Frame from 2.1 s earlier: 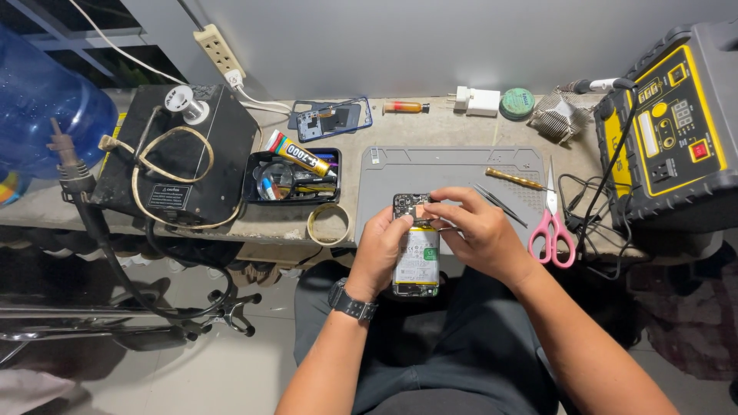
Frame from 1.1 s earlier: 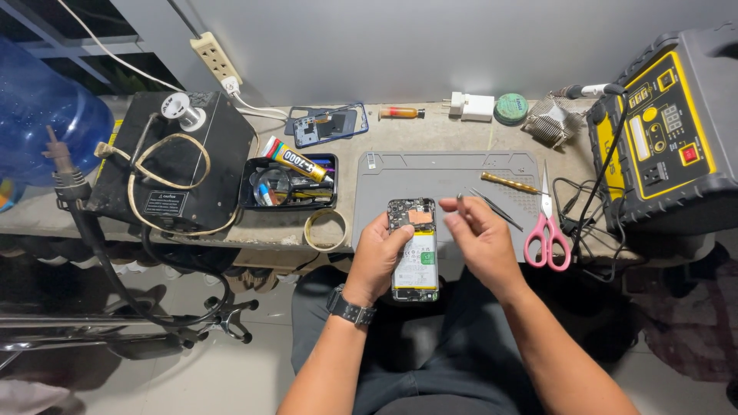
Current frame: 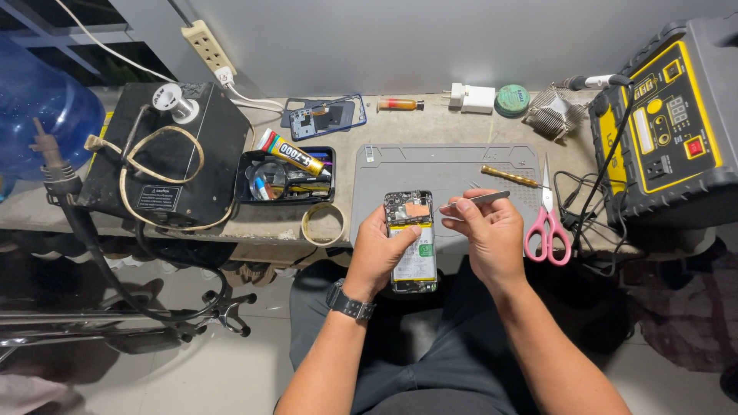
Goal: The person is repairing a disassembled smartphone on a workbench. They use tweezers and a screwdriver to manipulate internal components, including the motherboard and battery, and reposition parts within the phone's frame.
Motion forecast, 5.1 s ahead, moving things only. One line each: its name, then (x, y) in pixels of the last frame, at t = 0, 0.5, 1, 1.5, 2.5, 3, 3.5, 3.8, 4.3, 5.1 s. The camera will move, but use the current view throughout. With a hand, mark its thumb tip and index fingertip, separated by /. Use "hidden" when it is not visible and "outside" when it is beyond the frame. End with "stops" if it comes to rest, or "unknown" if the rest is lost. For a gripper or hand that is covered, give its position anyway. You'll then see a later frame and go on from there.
thin flat metal pry tool: (475, 201) (460, 215) (457, 218) (451, 223) (439, 232) (433, 236) (434, 239) (434, 239) hidden hidden
right hand: (460, 200)/(466, 193) (442, 216)/(448, 208) (437, 222)/(442, 213) (450, 209)/(443, 198) (437, 226)/(417, 206) (445, 226)/(419, 216) (443, 226)/(424, 220) (444, 225)/(423, 218) (443, 227)/(419, 217) (445, 228)/(413, 217)

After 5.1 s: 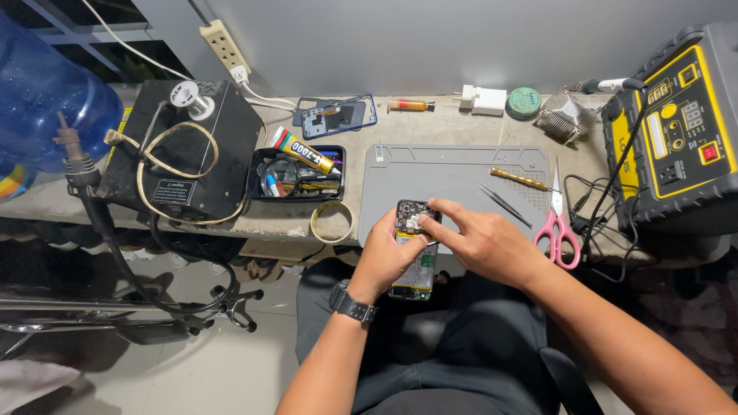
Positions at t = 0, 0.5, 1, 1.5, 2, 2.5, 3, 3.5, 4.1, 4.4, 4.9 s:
thin flat metal pry tool: hidden hidden hidden hidden hidden (477, 185) (479, 205) stops
left hand: (428, 235)/(425, 214) (414, 249)/(420, 224) (398, 215)/(421, 217) (397, 216)/(418, 217) (412, 221)/(423, 220) (421, 216)/(422, 218) (415, 216)/(419, 217) (424, 216)/(424, 216) stops
right hand: (454, 228)/(422, 216) (454, 229)/(421, 217) (457, 230)/(424, 218) (454, 230)/(423, 218) (450, 229)/(420, 218) (474, 199)/(457, 186) (469, 211)/(469, 200) stops

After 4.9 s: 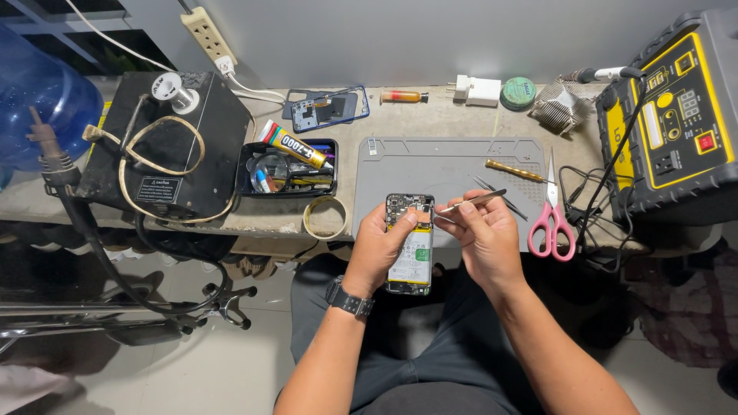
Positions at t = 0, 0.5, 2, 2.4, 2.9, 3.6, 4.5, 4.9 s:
opened smartphone with exposed battery: (409, 244) (410, 245) (432, 248) (434, 250) (431, 248) (434, 223) (441, 236) (440, 237)
thin flat metal pry tool: (470, 202) (496, 191) (456, 206) (455, 205) (460, 193) (467, 198) (456, 195) (452, 196)
left hand: (417, 215)/(415, 212) (419, 216)/(420, 211) (427, 220)/(444, 218) (427, 225)/(443, 224) (424, 216)/(441, 211) (411, 206)/(419, 191) (415, 221)/(431, 211) (417, 221)/(431, 213)
right hand: (463, 202)/(467, 193) (474, 201)/(470, 194) (439, 211)/(435, 213) (443, 213)/(438, 217) (448, 206)/(442, 211) (444, 200)/(441, 186) (436, 203)/(434, 186) (433, 206)/(431, 191)

